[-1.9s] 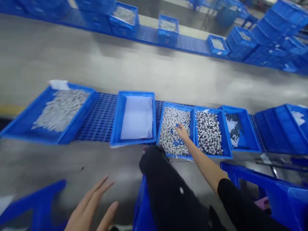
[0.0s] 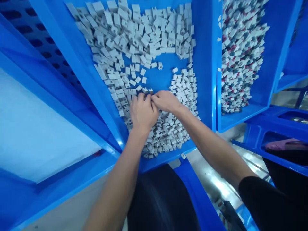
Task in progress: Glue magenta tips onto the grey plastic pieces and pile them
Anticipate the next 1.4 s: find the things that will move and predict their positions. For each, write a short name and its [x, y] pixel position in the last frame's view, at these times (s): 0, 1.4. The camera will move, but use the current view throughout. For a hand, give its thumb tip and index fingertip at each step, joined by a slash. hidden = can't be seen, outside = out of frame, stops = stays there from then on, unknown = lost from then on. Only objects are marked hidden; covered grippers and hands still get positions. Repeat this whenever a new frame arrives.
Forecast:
bunch of plain grey plastic pieces: [153, 103] [180, 130]
left hand: [151, 102]/[153, 101] [173, 136]/[168, 123]
right hand: [151, 97]/[153, 107] [192, 126]/[189, 117]

